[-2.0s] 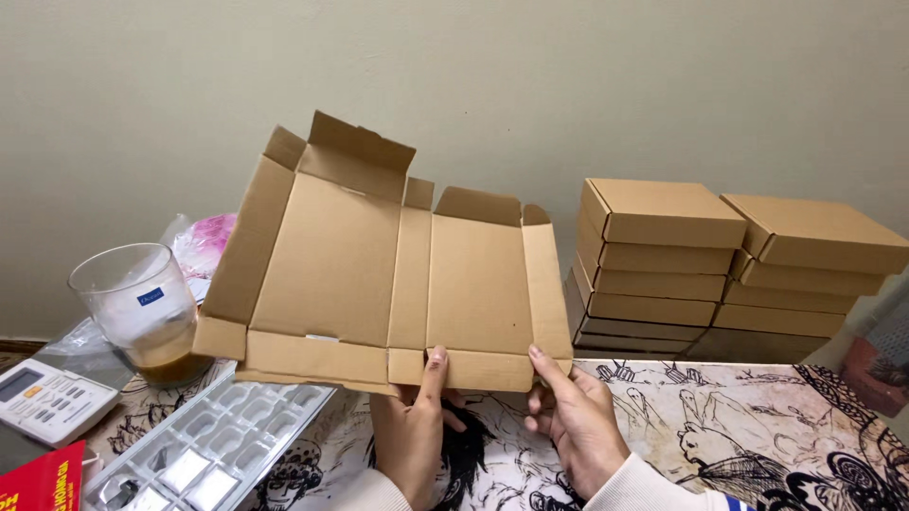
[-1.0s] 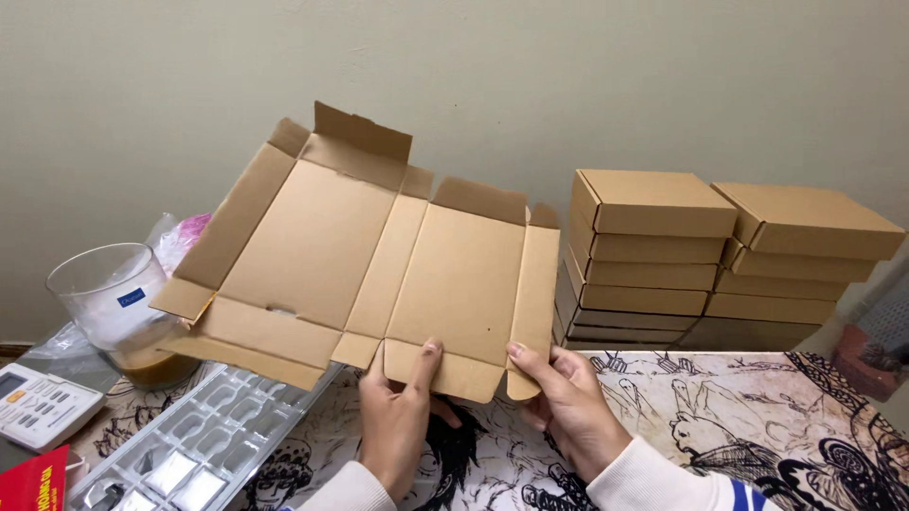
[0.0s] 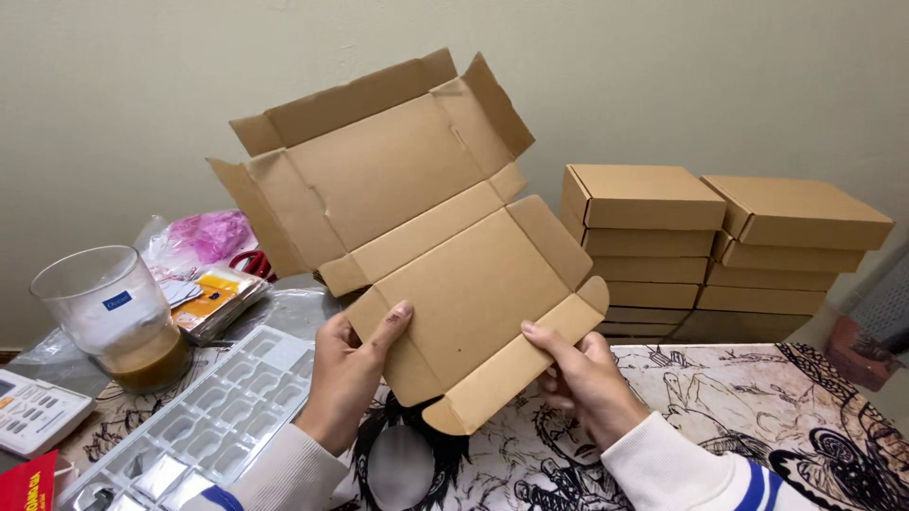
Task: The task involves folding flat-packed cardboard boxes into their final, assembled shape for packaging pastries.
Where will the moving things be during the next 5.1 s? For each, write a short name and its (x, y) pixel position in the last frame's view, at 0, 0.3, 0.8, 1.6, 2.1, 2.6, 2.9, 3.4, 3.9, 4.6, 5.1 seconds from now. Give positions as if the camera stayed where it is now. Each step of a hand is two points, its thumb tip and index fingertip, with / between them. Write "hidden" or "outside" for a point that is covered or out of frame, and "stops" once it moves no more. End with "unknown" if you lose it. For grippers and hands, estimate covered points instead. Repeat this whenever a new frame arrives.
brown foldable cardboard box: (419, 241) (436, 247) (449, 219) (472, 223) (472, 217) (492, 289) (493, 303) (482, 295) (459, 312) (404, 313) (423, 324)
left hand: (406, 308)/(408, 299) (451, 338)/(443, 326) (435, 337)/(434, 323) (407, 314)/(406, 306) (419, 309)/(407, 316) (389, 312)/(388, 306) (465, 403)/(445, 379) (397, 383)/(384, 350) outside/(498, 450) (341, 383)/(374, 405) (370, 383)/(384, 420)
right hand: (523, 329)/(535, 343) (535, 320)/(546, 338) (562, 302)/(565, 332) (542, 325)/(548, 345) (535, 324)/(538, 347) (552, 322)/(554, 329) (547, 349)/(553, 362) (537, 362)/(555, 363) (518, 398)/(557, 411) (602, 418)/(613, 348) (554, 454)/(569, 369)

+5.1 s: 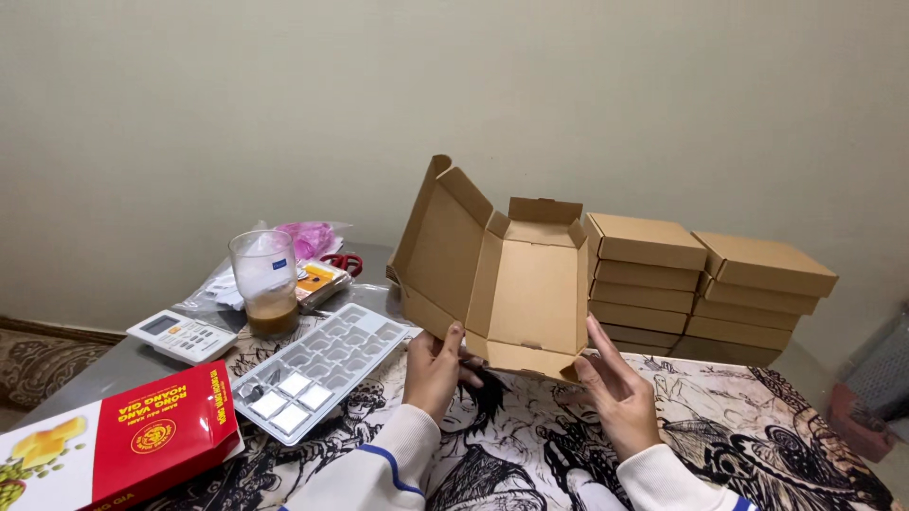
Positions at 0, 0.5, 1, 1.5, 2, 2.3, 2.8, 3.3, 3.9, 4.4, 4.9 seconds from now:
brown foldable cardboard box: (497, 284) (510, 295) (513, 296) (514, 288) (532, 284) (564, 295) (501, 309) (503, 310) (545, 294) (547, 302) (517, 293)
left hand: (458, 320)/(463, 347) (472, 326)/(477, 330) (472, 328)/(476, 329) (471, 328)/(477, 330) (487, 336)/(493, 345) (495, 345)/(501, 343) (499, 385)/(509, 374) (496, 373)/(502, 395) (499, 339)/(502, 366) (527, 378)/(533, 353) (515, 392)/(527, 334)
right hand: (576, 363)/(588, 321) (575, 366)/(582, 328) (577, 393)/(571, 330) (563, 383)/(575, 335) (580, 364)/(605, 336) (573, 379)/(589, 341) (514, 394)/(541, 355) (494, 408)/(537, 358) (546, 367)/(575, 348) (561, 361)/(599, 353) (539, 369)/(565, 336)

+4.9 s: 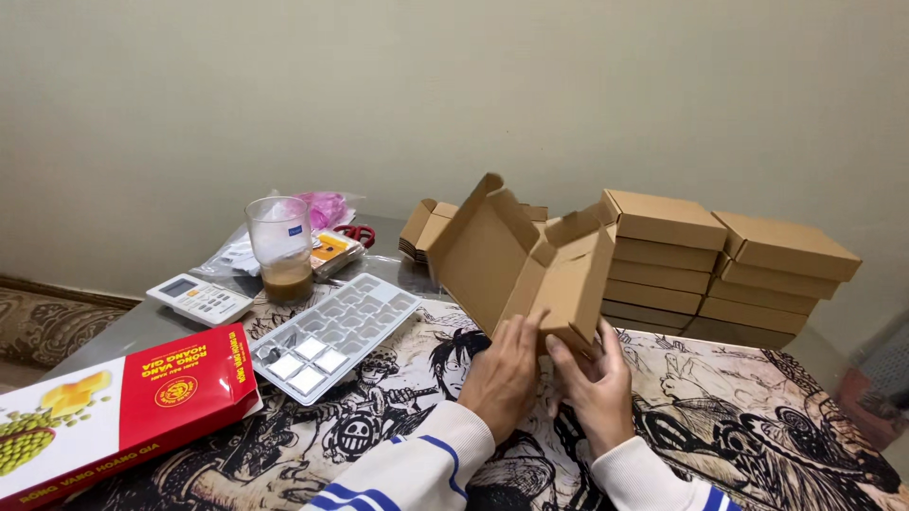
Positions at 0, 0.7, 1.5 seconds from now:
brown foldable cardboard box: (533, 267) (510, 276) (507, 280)
left hand: (527, 365)/(541, 307) (532, 356)/(523, 337) (526, 362)/(523, 339)
right hand: (553, 342)/(580, 311) (547, 355)/(549, 352) (542, 361)/(546, 355)

